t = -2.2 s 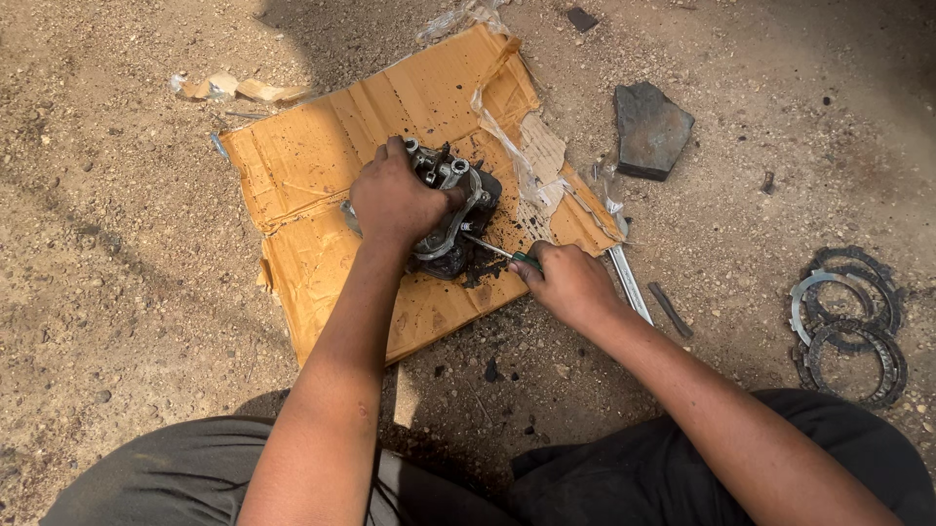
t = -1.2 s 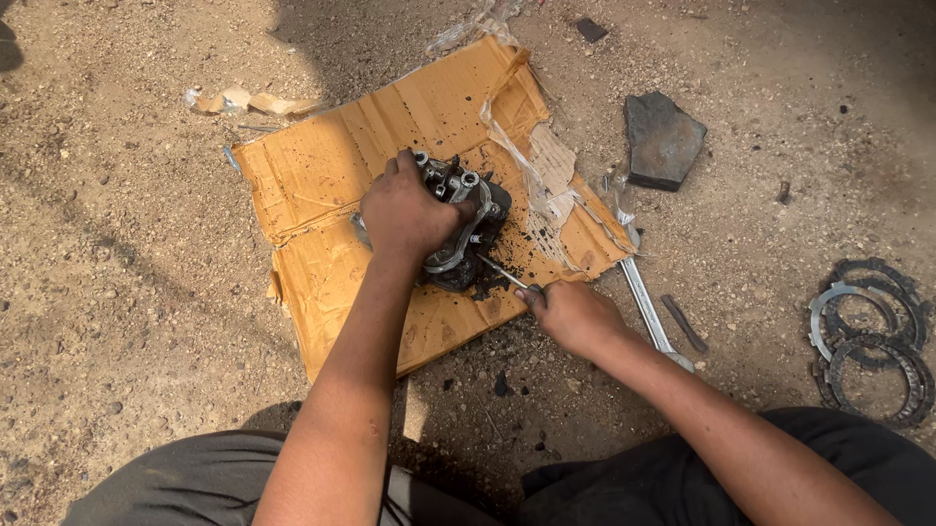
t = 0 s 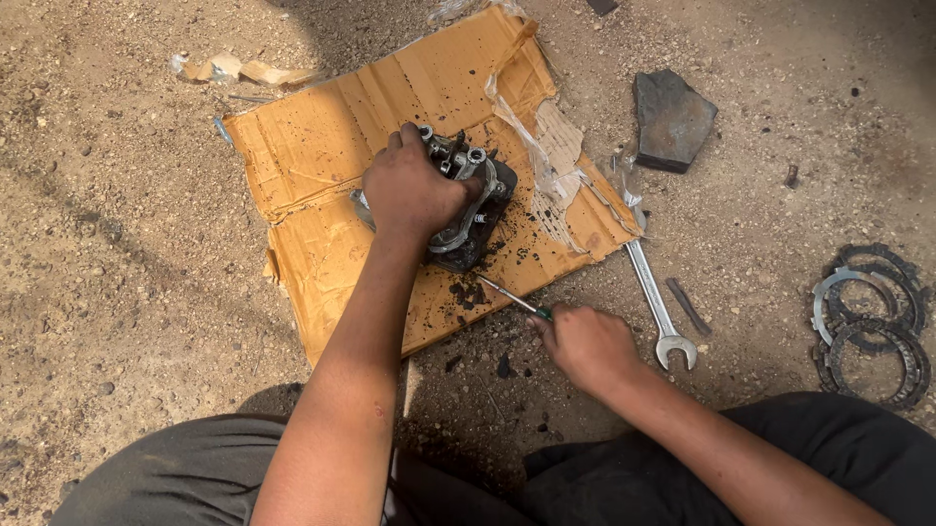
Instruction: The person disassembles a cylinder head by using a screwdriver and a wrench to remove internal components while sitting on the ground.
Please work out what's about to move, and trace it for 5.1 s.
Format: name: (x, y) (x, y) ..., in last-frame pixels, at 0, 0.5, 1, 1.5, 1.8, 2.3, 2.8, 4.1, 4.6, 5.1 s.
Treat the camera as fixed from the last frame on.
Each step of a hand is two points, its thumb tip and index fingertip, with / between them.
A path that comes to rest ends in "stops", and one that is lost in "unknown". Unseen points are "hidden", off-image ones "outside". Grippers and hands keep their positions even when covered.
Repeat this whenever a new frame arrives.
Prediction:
green-handled screwdriver: (532, 308) (520, 323) (504, 344) (528, 391) stops
flat metal scraper blade: hidden hidden (585, 249) (583, 248) (573, 249) (493, 229) (489, 234) (474, 260) (466, 275) (458, 272)
left hand: (477, 183)/(414, 145) (472, 186)/(413, 148) (458, 195)/(408, 149) (457, 196)/(404, 152) (459, 201)/(406, 148) (466, 203)/(409, 147) (463, 205)/(405, 145) (464, 205)/(402, 144) (463, 199)/(407, 148) (457, 198)/(402, 149)
right hand: (538, 321)/(565, 337) (521, 329)/(550, 347) (507, 350)/(534, 362) (587, 271)/(596, 245) (582, 254)/(588, 237) (490, 236)/(501, 241) (484, 248)/(491, 251) (475, 262)/(468, 278) (461, 285)/(452, 282) (459, 282)/(453, 281)

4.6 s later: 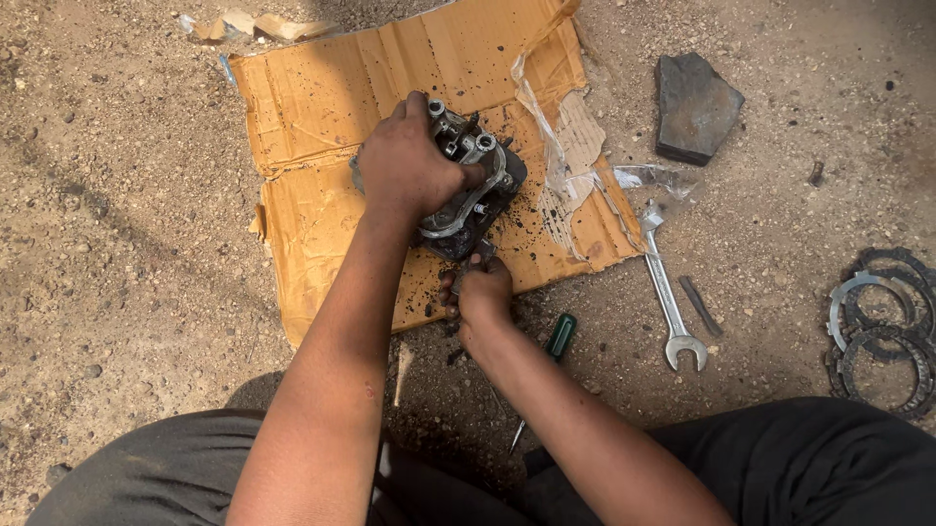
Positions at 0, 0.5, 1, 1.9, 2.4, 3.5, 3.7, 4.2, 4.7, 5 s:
flat metal scraper blade: (481, 256) (473, 252) (478, 259) (478, 257) (478, 251) (487, 253) (477, 253) (483, 269) (461, 259) (480, 265)
right hand: (475, 266)/(466, 262) (473, 262)/(468, 261) (476, 263)/(464, 261) (475, 258)/(463, 262) (482, 257)/(474, 264) (486, 258)/(475, 260) (469, 257)/(457, 255) (475, 271)/(461, 278) (461, 258)/(446, 269) (480, 266)/(456, 273)

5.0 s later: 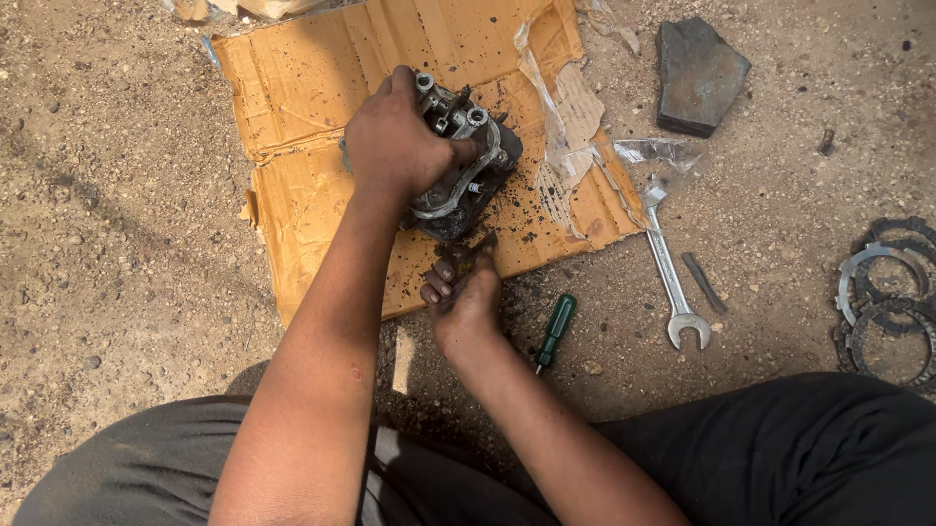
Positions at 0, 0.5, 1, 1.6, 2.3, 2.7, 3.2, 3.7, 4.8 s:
metal cylinder head: (459, 161) (462, 159) (463, 159) (462, 157) (464, 160) (465, 160) (446, 171) (494, 176) (496, 111)
flat metal scraper blade: (481, 247) (477, 231) (480, 230) (484, 219) (511, 216) (484, 228) (577, 195) (662, 166) (540, 126)
left hand: (469, 150)/(411, 99) (472, 149)/(414, 100) (473, 148)/(416, 98) (475, 147)/(417, 95) (475, 147)/(419, 95) (478, 150)/(418, 97) (455, 163)/(396, 94) (481, 143)/(427, 110) (455, 80)/(455, 94)
right hand: (482, 248)/(458, 256) (475, 239)/(459, 246) (478, 234)/(461, 254) (485, 221)/(474, 236) (515, 215)/(501, 233) (474, 233)/(464, 248) (586, 192)/(568, 207) (671, 165)/(647, 174) (547, 142)/(548, 110)

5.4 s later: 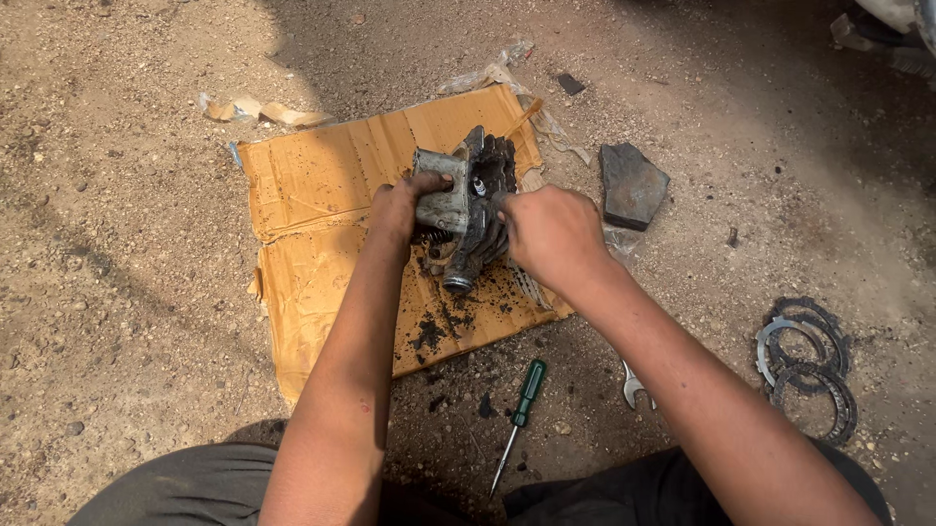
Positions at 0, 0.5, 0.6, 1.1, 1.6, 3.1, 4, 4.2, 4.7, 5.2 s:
metal cylinder head: (468, 206) (471, 204) (472, 205) (461, 213) (460, 204) (438, 189) (419, 192) (437, 195) (447, 194) (450, 202)
flat metal scraper blade: (502, 209) (541, 210) (536, 206) (507, 220) (529, 199) (476, 240) (462, 246) (459, 248) (499, 231) (477, 175)
left hand: (440, 182)/(430, 195) (445, 178)/(439, 191) (445, 179)/(438, 192) (436, 185)/(435, 196) (432, 177)/(428, 192) (443, 211)/(446, 148) (384, 159)/(381, 127) (410, 154)/(406, 120) (427, 153)/(414, 116) (429, 161)/(415, 124)
right hand: (524, 217)/(508, 216) (537, 212)/(542, 206) (529, 210)/(535, 211) (497, 226)/(506, 232) (530, 200)/(537, 192) (493, 255)/(485, 245) (432, 257)/(436, 247) (452, 247)/(450, 257) (512, 244)/(509, 245) (498, 195)/(475, 147)

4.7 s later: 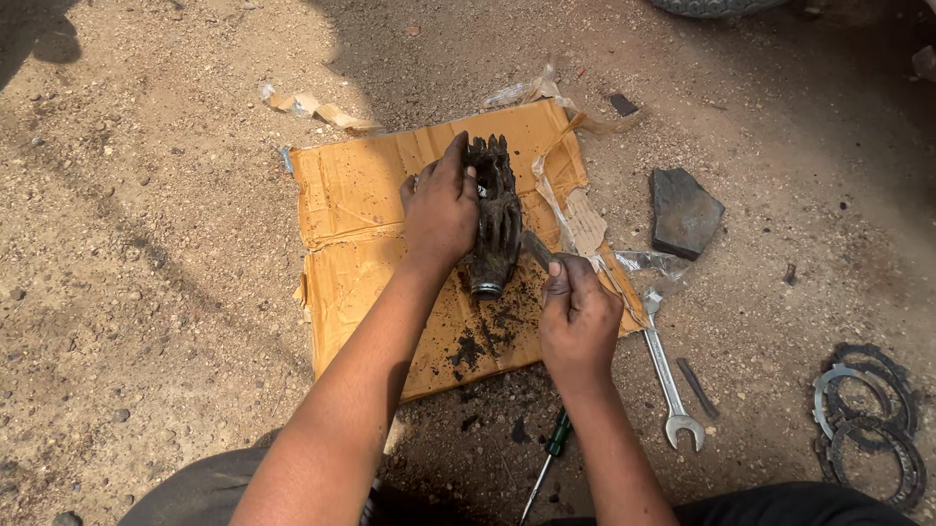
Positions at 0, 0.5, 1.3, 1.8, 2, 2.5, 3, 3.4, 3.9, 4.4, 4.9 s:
metal cylinder head: (488, 213) (490, 221) (519, 215) (509, 225) (500, 225) (507, 223) stops
flat metal scraper blade: (541, 254) (524, 197) (611, 222) (546, 236) (547, 321) (538, 243) (538, 213) (582, 224) (567, 269) (540, 235) (542, 234)
left hand: (472, 171)/(461, 134) (473, 179)/(462, 142) (502, 172)/(487, 139) (502, 179)/(486, 140) (490, 173)/(472, 137) (500, 179)/(479, 142) (499, 178)/(489, 135) stops
right hand: (554, 269)/(550, 270) (544, 219)/(525, 169) (612, 247)/(622, 206) (541, 277)/(547, 260) (553, 341)/(543, 298) (540, 287)/(543, 238) (537, 243)/(542, 204) (575, 248)/(585, 212) (563, 285)/(571, 249) (544, 262)/(556, 215) (546, 244)/(549, 214)

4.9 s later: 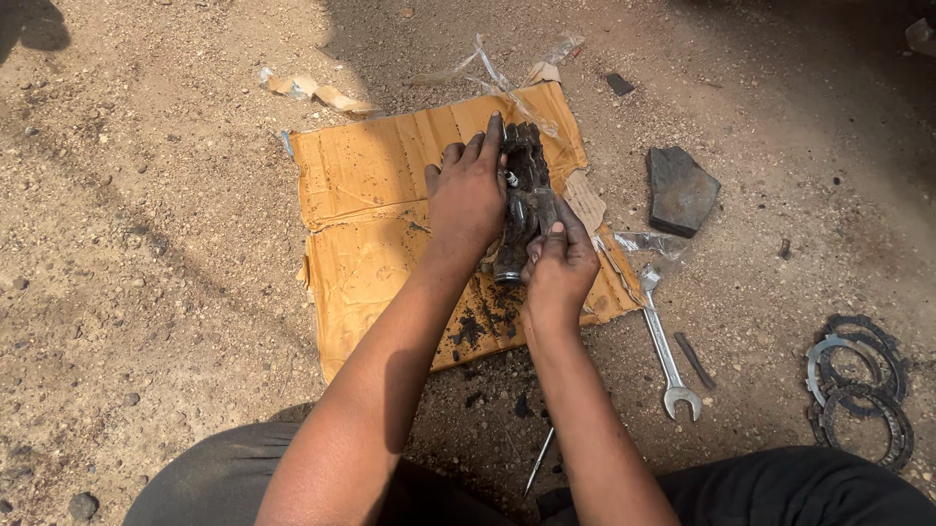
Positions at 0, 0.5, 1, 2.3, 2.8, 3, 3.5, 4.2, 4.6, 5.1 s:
metal cylinder head: (518, 202) (519, 201) (517, 204) (520, 200) (526, 196) (529, 201) (536, 203) (575, 228) (567, 238) (566, 251)
flat metal scraper blade: (547, 213) (557, 197) (545, 189) (534, 178) (553, 197) (549, 187) (556, 195) (610, 256) (571, 306) (550, 315)
left hand: (502, 160)/(494, 112) (502, 160)/(494, 112) (501, 164)/(491, 114) (501, 168)/(492, 111) (508, 165)/(500, 107) (508, 169)/(501, 114) (514, 176)/(512, 113) (600, 212)/(630, 161) (615, 254)/(597, 177) (592, 271)/(603, 172)
right hand: (551, 223)/(554, 193) (562, 212)/(569, 185) (554, 211)/(554, 181) (547, 195)/(540, 172) (557, 212)/(554, 179) (557, 205)/(555, 181) (572, 204)/(564, 186) (631, 259)/(616, 250) (587, 311)/(574, 296) (555, 325)/(547, 319)

